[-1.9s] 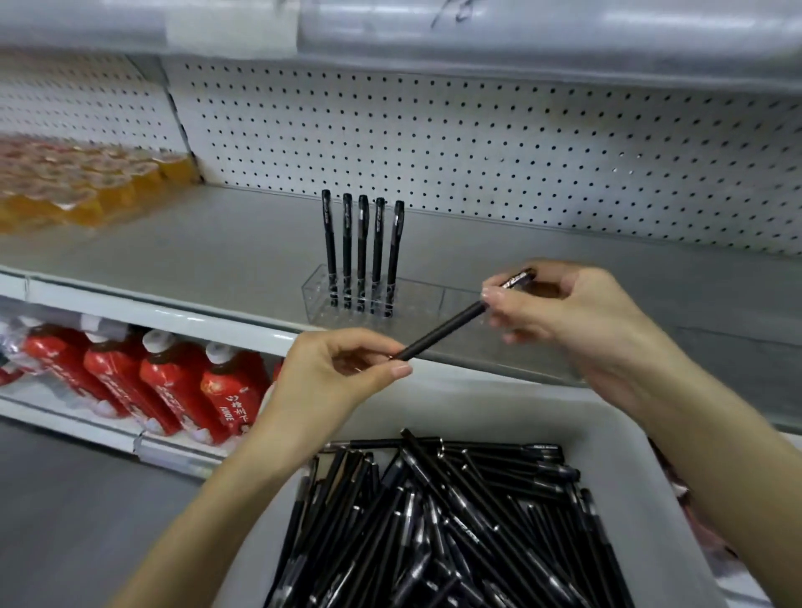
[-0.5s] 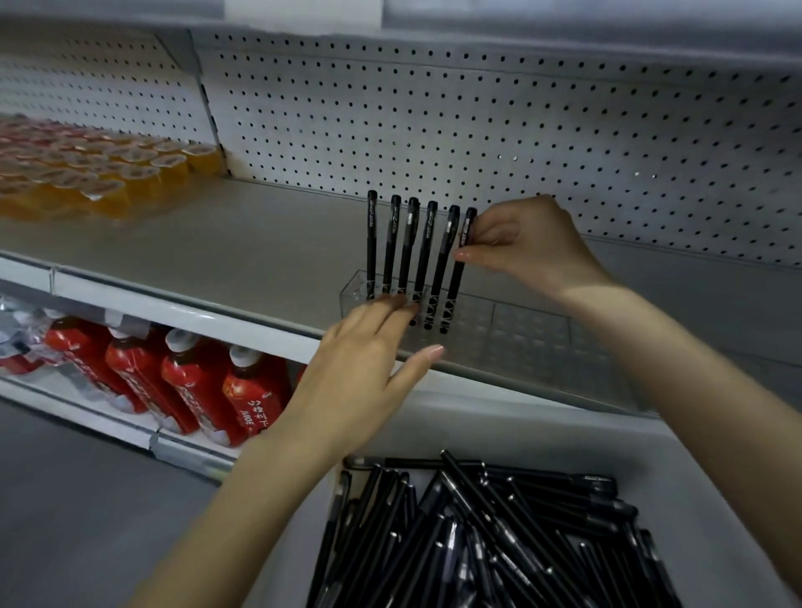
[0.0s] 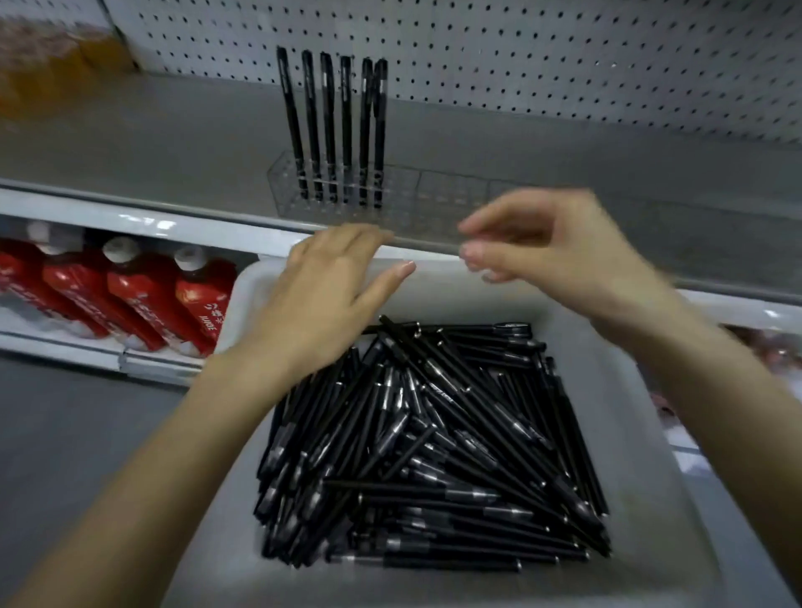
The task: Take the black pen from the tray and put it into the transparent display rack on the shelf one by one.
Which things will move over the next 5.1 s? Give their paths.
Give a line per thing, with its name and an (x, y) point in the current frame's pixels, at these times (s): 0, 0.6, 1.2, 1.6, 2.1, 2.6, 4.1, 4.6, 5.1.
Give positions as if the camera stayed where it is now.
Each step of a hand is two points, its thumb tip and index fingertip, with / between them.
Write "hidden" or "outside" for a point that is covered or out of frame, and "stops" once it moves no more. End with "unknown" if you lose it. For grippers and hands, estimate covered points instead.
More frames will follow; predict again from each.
black pen: hidden (485, 392) (452, 288) (443, 199) (439, 61) (399, 133) stops
black pen: hidden hidden hidden hidden hidden hidden (480, 333) (453, 210) (454, 58)
left hand: (410, 267)/(391, 236) (409, 289)/(388, 253) (437, 278)/(443, 282) (401, 244)/(395, 238) (386, 207)/(360, 186) (390, 211)/(367, 186) (440, 302)/(442, 279) (412, 266)/(419, 253) (390, 211)/(366, 175)
right hand: (460, 274)/(461, 255) (462, 404)/(477, 380) (448, 304)/(462, 296) (471, 160)/(473, 166) (446, 23)/(468, 2) (392, 113)/(409, 95) (495, 344)/(502, 356) (456, 198)/(456, 189) (449, 38)/(478, 30)

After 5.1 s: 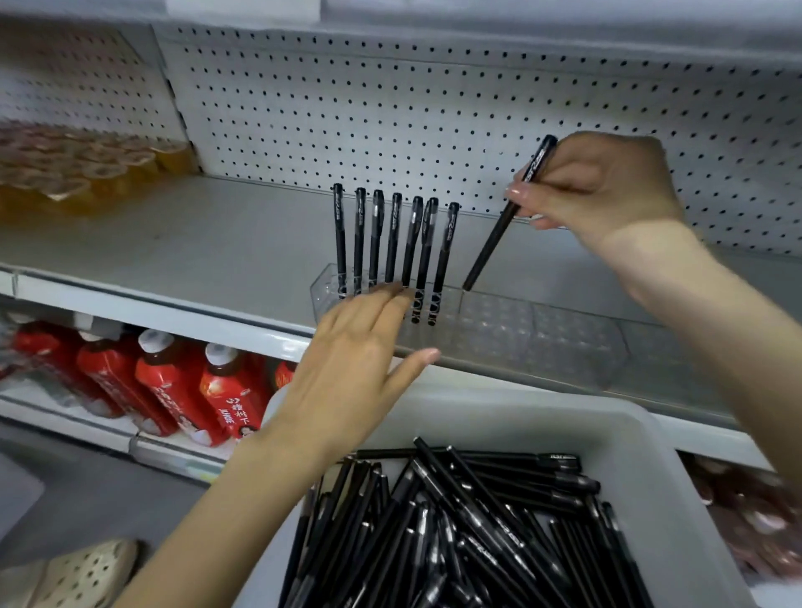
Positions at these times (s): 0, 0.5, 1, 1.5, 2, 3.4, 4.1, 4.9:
black pen: (510, 213) (477, 237) (463, 263) stops
black pen: hidden hidden hidden hidden (531, 566) (546, 506) (521, 231) (481, 271)
left hand: (437, 346)/(410, 299) (442, 361)/(413, 302) (453, 382)/(440, 319) (450, 408)/(424, 355) (448, 434)/(426, 373) (482, 420)/(485, 424) (466, 364)/(428, 323) (477, 399)/(450, 342)
right hand: (502, 190)/(532, 188) (469, 226)/(492, 225) (456, 253)/(478, 253) (505, 280)/(517, 264) (492, 568)/(513, 535) (492, 468)/(509, 459) (528, 201)/(548, 182) (529, 302)/(544, 263)

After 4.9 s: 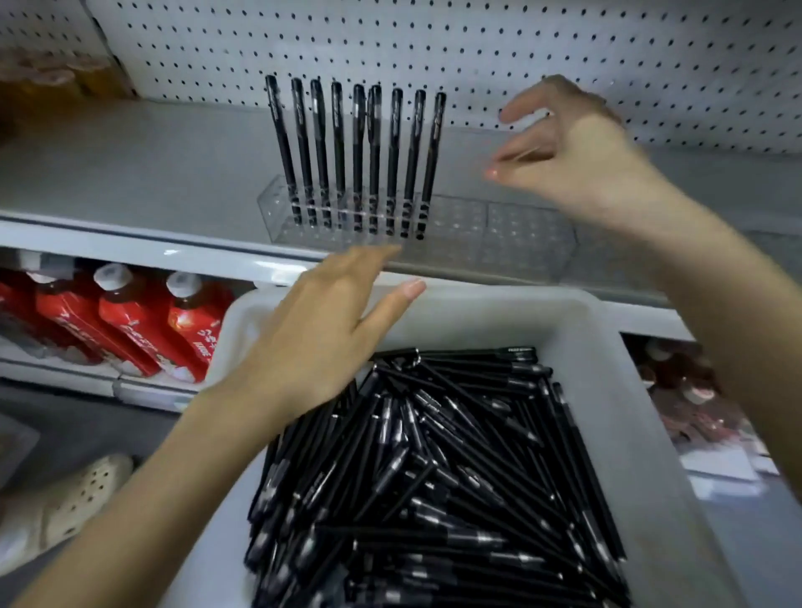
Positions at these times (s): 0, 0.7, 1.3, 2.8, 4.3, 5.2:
black pen: hidden (504, 433) (448, 292) (448, 171) stops
black pen: hidden hidden hidden hidden (502, 404) (503, 154)
left hand: (420, 283)/(400, 240) (408, 307)/(400, 279) (422, 298)/(433, 288) (422, 236)/(401, 210) (449, 337)/(450, 305) (447, 227)/(431, 208)
right hand: (475, 189)/(492, 148) (473, 434)/(491, 425) (471, 282)/(491, 267) (444, 152)/(464, 145) (494, 404)/(511, 405) (517, 103)/(538, 77)

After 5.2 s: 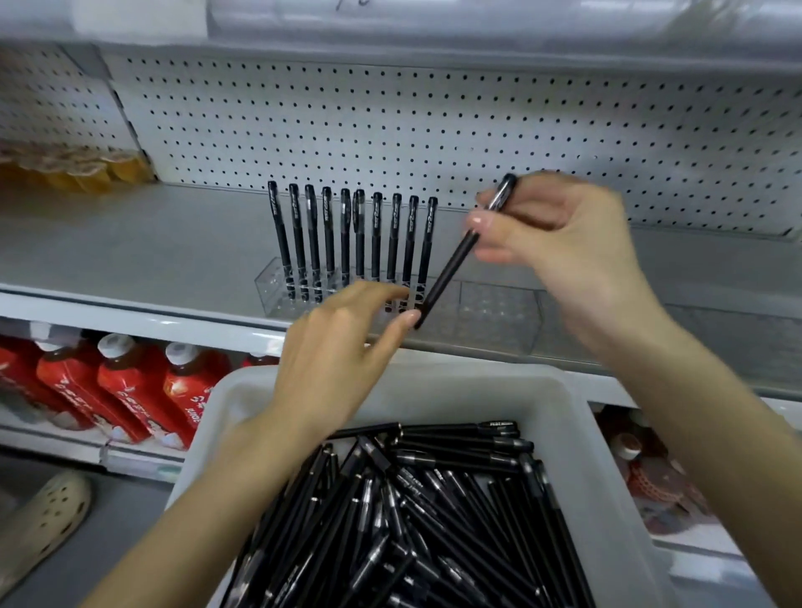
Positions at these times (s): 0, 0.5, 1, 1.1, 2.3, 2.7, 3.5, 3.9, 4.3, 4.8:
black pen: (462, 252) (459, 224) (442, 257) stops
black pen: hidden hidden hidden hidden hidden (507, 540) (476, 259) (465, 241) (489, 217) (461, 243)
left hand: (417, 312)/(406, 292) (405, 326)/(385, 302) (404, 329)/(384, 298) (404, 328)/(384, 297) (355, 344)/(358, 359) (391, 338)/(388, 353) (466, 330)/(471, 318) (442, 301)/(446, 290) (420, 321)/(404, 307) (421, 322)/(403, 307)
right hand: (468, 216)/(483, 198) (455, 202)/(469, 189) (436, 240)/(449, 229) (434, 241)/(447, 230) (432, 542)/(452, 508) (467, 541)/(485, 522) (446, 240)/(467, 236) (478, 193)/(480, 192) (500, 188)/(522, 177) (460, 223)/(480, 212)

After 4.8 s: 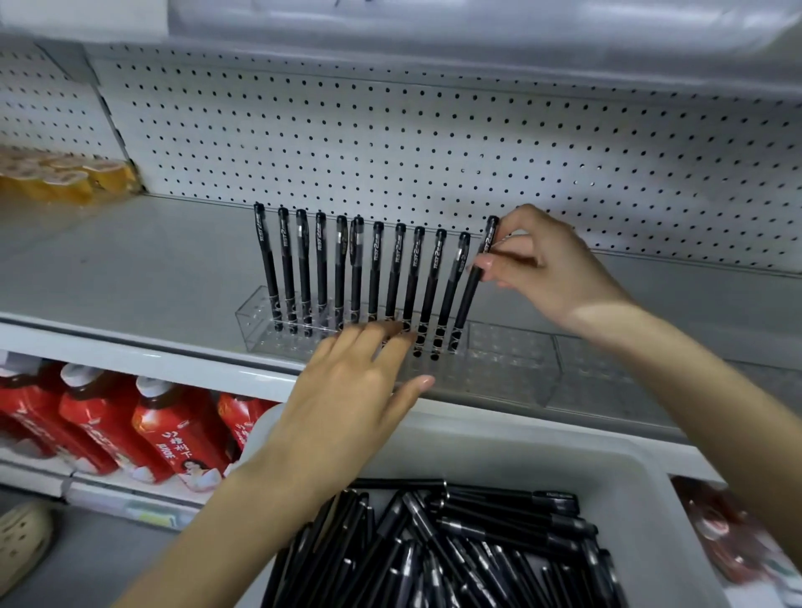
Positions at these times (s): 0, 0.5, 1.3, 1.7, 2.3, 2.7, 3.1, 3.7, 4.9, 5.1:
black pen: (472, 283) (469, 300) stops
black pen: hidden hidden hidden outside (554, 271) (522, 260) (511, 255) (517, 257) (488, 306) (488, 305)
left hand: (424, 375)/(402, 350) (429, 372)/(407, 344) (384, 468)/(358, 404) (381, 473)/(356, 405) (469, 396)/(436, 313) (472, 397)/(437, 348) (476, 406)/(440, 345) (482, 413)/(444, 339) (484, 421)/(451, 335) (487, 417)/(450, 335)
right hand: (471, 259)/(495, 249) (467, 273)/(486, 264) outside/(473, 600) outside (556, 238)/(584, 221) (525, 232)/(545, 215) (506, 229)/(524, 210) (517, 231)/(535, 210) (483, 287)/(497, 271) (486, 296)/(491, 266)

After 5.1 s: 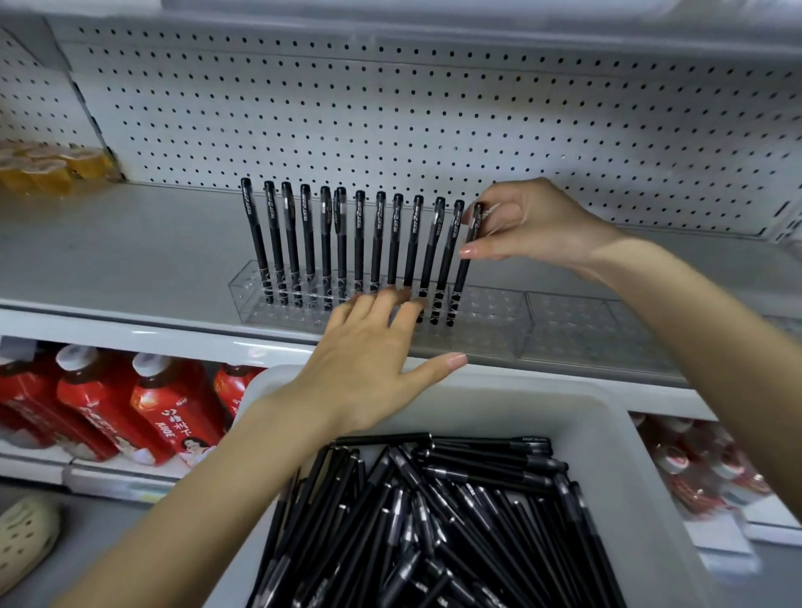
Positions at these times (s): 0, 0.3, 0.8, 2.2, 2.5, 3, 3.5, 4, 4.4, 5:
black pen: hidden hidden hidden (480, 370) (516, 306) (520, 283) (540, 218) (517, 215) (484, 252) (480, 268)
left hand: (464, 356)/(431, 294) (459, 344)/(430, 288) (394, 402)/(402, 365) (412, 351)/(408, 393) (472, 379)/(448, 393) (489, 351)/(467, 362) (441, 331)/(414, 301) (448, 347)/(411, 315) (450, 353)/(412, 318) (457, 348)/(426, 295)
right hand: (463, 256)/(466, 230) (492, 291)/(506, 265) (429, 585)/(446, 541) (558, 360)/(547, 359) (546, 256)/(543, 253) (535, 238)/(527, 225) (551, 189)/(563, 167) (524, 185)/(538, 163) (477, 226)/(494, 216) (476, 261)/(494, 253)

